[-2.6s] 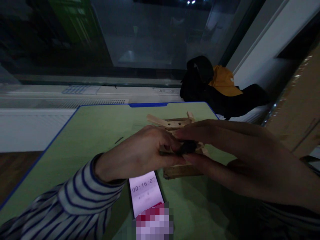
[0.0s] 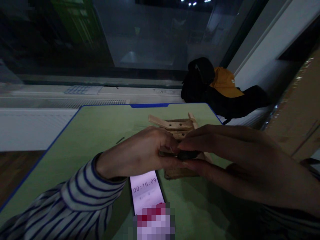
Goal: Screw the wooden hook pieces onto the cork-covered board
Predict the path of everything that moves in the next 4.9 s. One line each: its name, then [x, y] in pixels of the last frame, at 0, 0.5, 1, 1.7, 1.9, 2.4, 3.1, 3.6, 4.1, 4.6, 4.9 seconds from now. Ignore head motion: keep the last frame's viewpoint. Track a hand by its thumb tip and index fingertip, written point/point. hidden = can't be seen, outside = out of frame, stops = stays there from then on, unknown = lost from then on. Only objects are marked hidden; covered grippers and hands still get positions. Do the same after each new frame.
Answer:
small black flat-handled screwdriver: [187, 155] [186, 158] [190, 158] [185, 148] [184, 146] [183, 150] [186, 146] [184, 150] [185, 150] [186, 149] [186, 152]
left hand: [189, 166]/[189, 164] [190, 169]/[193, 163] [188, 167]/[185, 164] [183, 162]/[179, 165] [183, 161]/[172, 165] [185, 162]/[174, 164] [185, 163]/[183, 162] [185, 164]/[182, 165] [184, 165]/[181, 166] [183, 165]/[181, 163] [183, 164]/[179, 167]
right hand: [192, 170]/[177, 148] [188, 170]/[179, 157] [203, 166]/[187, 162] [193, 151]/[179, 147] [189, 150]/[180, 147] [192, 156]/[175, 147] [192, 153]/[178, 144] [193, 155]/[179, 150] [192, 153]/[178, 151] [189, 158]/[178, 149] [192, 159]/[177, 152]

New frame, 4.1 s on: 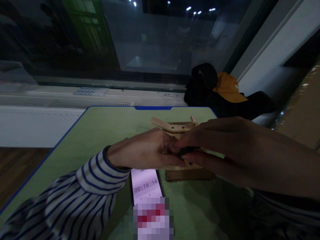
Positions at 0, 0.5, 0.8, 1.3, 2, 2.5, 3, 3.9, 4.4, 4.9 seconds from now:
left hand: [185, 166]/[182, 167] [184, 166]/[182, 164] [184, 165]/[180, 168] [186, 165]/[182, 166] [170, 174]/[168, 172] [164, 161]/[162, 167] [165, 161]/[164, 166] [190, 164]/[184, 163] [187, 163]/[183, 164] [187, 163]/[180, 164]
right hand: [193, 153]/[180, 152] [190, 158]/[179, 150] [193, 159]/[178, 151] [192, 159]/[180, 151] [192, 159]/[187, 156] [189, 159]/[185, 156] [191, 161]/[185, 157] [195, 158]/[185, 151] [194, 160]/[182, 150] [190, 154]/[182, 143]

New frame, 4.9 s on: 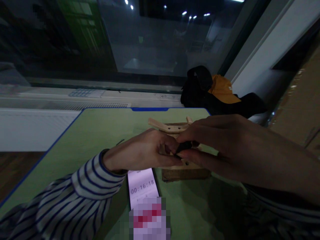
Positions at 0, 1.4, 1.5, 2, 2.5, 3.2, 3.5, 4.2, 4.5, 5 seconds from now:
small black flat-handled screwdriver: [185, 146] [183, 155] [183, 154] [183, 155] [179, 158] [180, 159] [183, 154] [184, 152] [183, 155] [187, 153]
left hand: [183, 163]/[176, 164] [178, 166]/[181, 167] [182, 167]/[180, 167] [176, 166]/[180, 168] [181, 167]/[177, 169] [182, 167]/[179, 170] [177, 165]/[179, 168] [176, 165]/[175, 171] [184, 168]/[180, 167] [179, 166]/[177, 170]
right hand: [186, 154]/[178, 144] [186, 160]/[179, 152] [186, 162]/[177, 151] [189, 162]/[181, 155] [190, 163]/[175, 155] [189, 165]/[173, 155] [188, 159]/[177, 153] [187, 159]/[177, 152] [186, 165]/[175, 153] [186, 161]/[183, 155]

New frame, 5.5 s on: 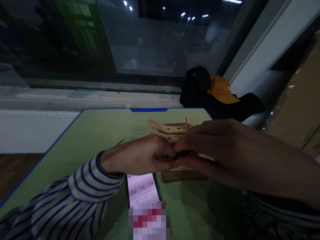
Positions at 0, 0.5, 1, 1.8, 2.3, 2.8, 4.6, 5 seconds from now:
left hand: [177, 165]/[173, 171] [182, 167]/[179, 167] [179, 167]/[176, 168] [181, 166]/[178, 166] [178, 166]/[180, 169] [179, 165]/[183, 170] [173, 166]/[168, 170] [173, 165]/[167, 172]
right hand: [185, 162]/[179, 157] [186, 166]/[172, 153] [179, 161]/[175, 152] [184, 161]/[174, 151] [184, 158]/[178, 147] [188, 158]/[178, 154] [182, 163]/[189, 162] [181, 161]/[187, 161]

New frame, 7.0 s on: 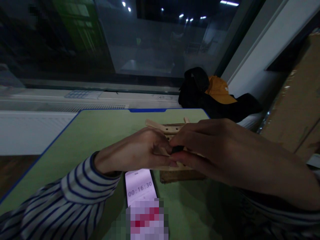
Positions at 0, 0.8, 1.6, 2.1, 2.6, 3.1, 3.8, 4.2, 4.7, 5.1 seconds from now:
small black flat-handled screwdriver: [178, 149] [178, 148] [178, 151] [175, 155] [172, 157] [175, 157] [176, 158] [177, 154] [174, 158] [176, 155]
left hand: [179, 165]/[174, 163] [178, 164]/[171, 164] [180, 164]/[174, 163] [174, 165]/[175, 168] [176, 165]/[179, 168] [178, 167]/[178, 169] [180, 166]/[176, 169] [176, 163]/[174, 167] [177, 167]/[176, 169] [181, 167]/[178, 166]
right hand: [176, 156]/[171, 149] [177, 157]/[175, 152] [179, 160]/[172, 151] [179, 159]/[172, 154] [184, 159]/[173, 159] [183, 161]/[170, 155] [182, 163]/[170, 156] [183, 157]/[171, 150] [183, 161]/[167, 156] [182, 161]/[174, 155]

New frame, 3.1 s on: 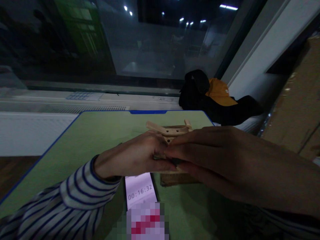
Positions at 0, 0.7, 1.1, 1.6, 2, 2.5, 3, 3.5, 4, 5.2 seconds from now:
right hand: [183, 165]/[170, 158] [183, 166]/[170, 159] [183, 160]/[172, 153] [183, 164]/[168, 159] [182, 164]/[174, 158] [183, 161]/[171, 152] [188, 164]/[177, 168] [185, 166]/[175, 158] [184, 161]/[174, 159] [183, 163]/[171, 164]

